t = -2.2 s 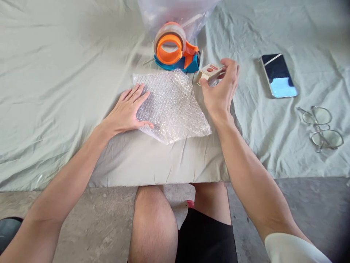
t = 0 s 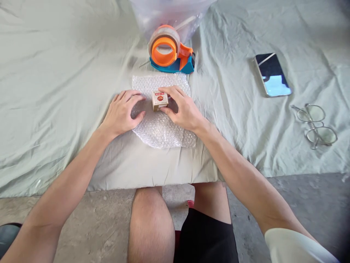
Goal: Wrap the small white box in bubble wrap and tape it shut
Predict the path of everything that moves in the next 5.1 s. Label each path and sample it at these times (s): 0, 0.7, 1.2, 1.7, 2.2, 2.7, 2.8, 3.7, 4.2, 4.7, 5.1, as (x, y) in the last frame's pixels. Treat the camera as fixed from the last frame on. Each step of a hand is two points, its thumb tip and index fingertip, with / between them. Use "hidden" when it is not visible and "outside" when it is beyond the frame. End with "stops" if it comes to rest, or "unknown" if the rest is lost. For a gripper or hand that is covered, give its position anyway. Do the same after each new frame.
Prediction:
bubble wrap sheet: (163, 114) (164, 113) (161, 114) (156, 115) (154, 116) (155, 116) (154, 116) (153, 116) (152, 117) (152, 123) (153, 125)
left hand: (143, 113)/(146, 101) (146, 104)/(135, 78) (146, 101)/(140, 93) (147, 101)/(141, 94) (150, 103)/(145, 94) (143, 99)/(150, 91) (147, 100)/(150, 91) unknown
right hand: (162, 109)/(154, 92) (175, 91)/(184, 78) (166, 91)/(165, 88) (159, 103)/(152, 102) (156, 107)/(146, 108) (158, 103)/(152, 103) (157, 104)/(153, 102) (151, 107)/(158, 87) (151, 108)/(153, 89) (153, 108)/(152, 103) (160, 107)/(154, 107)

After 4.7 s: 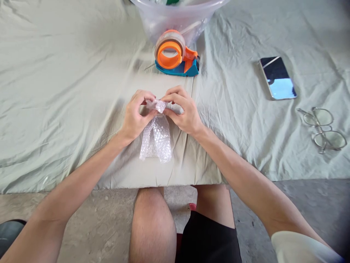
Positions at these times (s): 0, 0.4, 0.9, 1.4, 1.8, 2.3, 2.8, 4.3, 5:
bubble wrap sheet: (157, 124) (158, 126) (155, 128) (153, 106) (156, 103) (157, 107) (157, 111) (159, 115) (160, 115)
left hand: (162, 107)/(155, 103) (149, 112)/(156, 110) (153, 121)/(156, 109) (161, 120)/(152, 109) (161, 110)/(153, 109) (160, 109)/(142, 94) (158, 102)/(154, 106) (166, 127)/(160, 102) (162, 127)/(158, 105)
right hand: (158, 110)/(157, 104) (165, 109)/(159, 109) (161, 123)/(159, 107) (158, 116)/(164, 112) (158, 111)/(169, 113) (159, 106)/(167, 104) (161, 106)/(158, 107) (161, 106)/(162, 111) (205, 98)/(192, 102)

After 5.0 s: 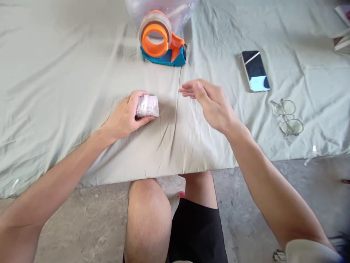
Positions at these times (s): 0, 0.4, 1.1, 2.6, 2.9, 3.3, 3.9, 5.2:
strip of clear tape: hidden hidden (208, 165) (171, 83) (146, 87) (145, 96) (145, 94) hidden
left hand: (150, 118)/(145, 95) (149, 118)/(145, 95) (149, 118)/(146, 95) (144, 103)/(148, 94) (145, 103)/(143, 95) (145, 102)/(144, 97) (148, 102)/(142, 98) (149, 106)/(146, 89)
right hand: (191, 85)/(178, 91) (197, 172)/(199, 150) (210, 169)/(206, 169) (176, 75)/(177, 81) (144, 78)/(143, 81) (141, 86)/(139, 91) (147, 87)/(140, 90) (152, 110)/(137, 101)

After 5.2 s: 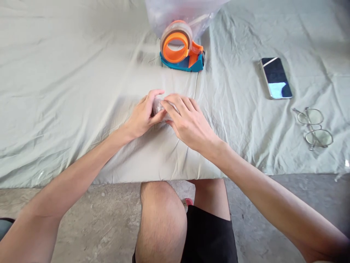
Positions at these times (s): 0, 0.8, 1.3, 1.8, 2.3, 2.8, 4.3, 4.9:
bubble wrap sheet: (160, 107) (167, 110) (167, 109) (167, 110) (172, 116) (167, 104) (159, 102) (159, 109)
left hand: (167, 110)/(164, 94) (168, 109)/(167, 99) (140, 84)/(146, 89) (165, 106)/(161, 100) (168, 124)/(170, 109) (160, 110)/(170, 94) (156, 89)/(152, 89) (168, 113)/(168, 99)
right hand: (171, 114)/(156, 105) (202, 60)/(176, 77) (182, 81)/(175, 83) (189, 83)/(171, 95) (195, 80)/(164, 100) (173, 91)/(166, 91) (175, 110)/(170, 115) (213, 97)/(230, 99)

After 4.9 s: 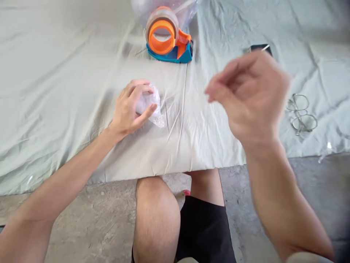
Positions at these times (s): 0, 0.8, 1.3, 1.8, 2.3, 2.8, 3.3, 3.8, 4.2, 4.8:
bubble wrap sheet: (149, 104) (151, 104) (151, 104) (151, 104) (150, 105) (151, 105) (150, 110) (162, 103) (159, 94) (157, 96)
left hand: (156, 107)/(156, 93) (156, 104)/(155, 93) (155, 104)/(155, 93) (155, 106)/(153, 93) (155, 102)/(155, 95) (144, 99)/(144, 83) (143, 111)/(147, 101) (155, 120)/(163, 117) (149, 105)/(153, 83) (143, 90)/(149, 73)
right hand: (198, 87)/(215, 87) (232, 163)/(233, 165) (213, 151)/(220, 122) unknown

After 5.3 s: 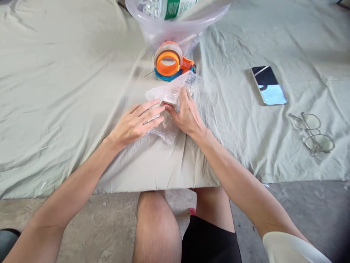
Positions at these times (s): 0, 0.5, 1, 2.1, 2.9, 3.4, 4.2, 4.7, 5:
small white box: (170, 101) (166, 105) (168, 102) (163, 108) (209, 86) (212, 87) (212, 87) (212, 87) hidden
bubble wrap sheet: (171, 108) (164, 108) (162, 112) (164, 122) (166, 118) stops
left hand: (156, 122)/(160, 122) (144, 110)/(147, 95) (144, 117)/(156, 106) (153, 124)/(153, 106) (155, 123)/(155, 104) (155, 124)/(155, 104) (160, 132)/(165, 122) (148, 113)/(150, 101) (148, 115)/(150, 102)
right hand: (161, 102)/(167, 96) (160, 110)/(162, 99) (161, 108)/(163, 95) (158, 115)/(156, 96) (207, 86)/(213, 75) (202, 86)/(215, 68) (167, 109)/(167, 100) (167, 111)/(168, 100) (188, 88)/(187, 79)

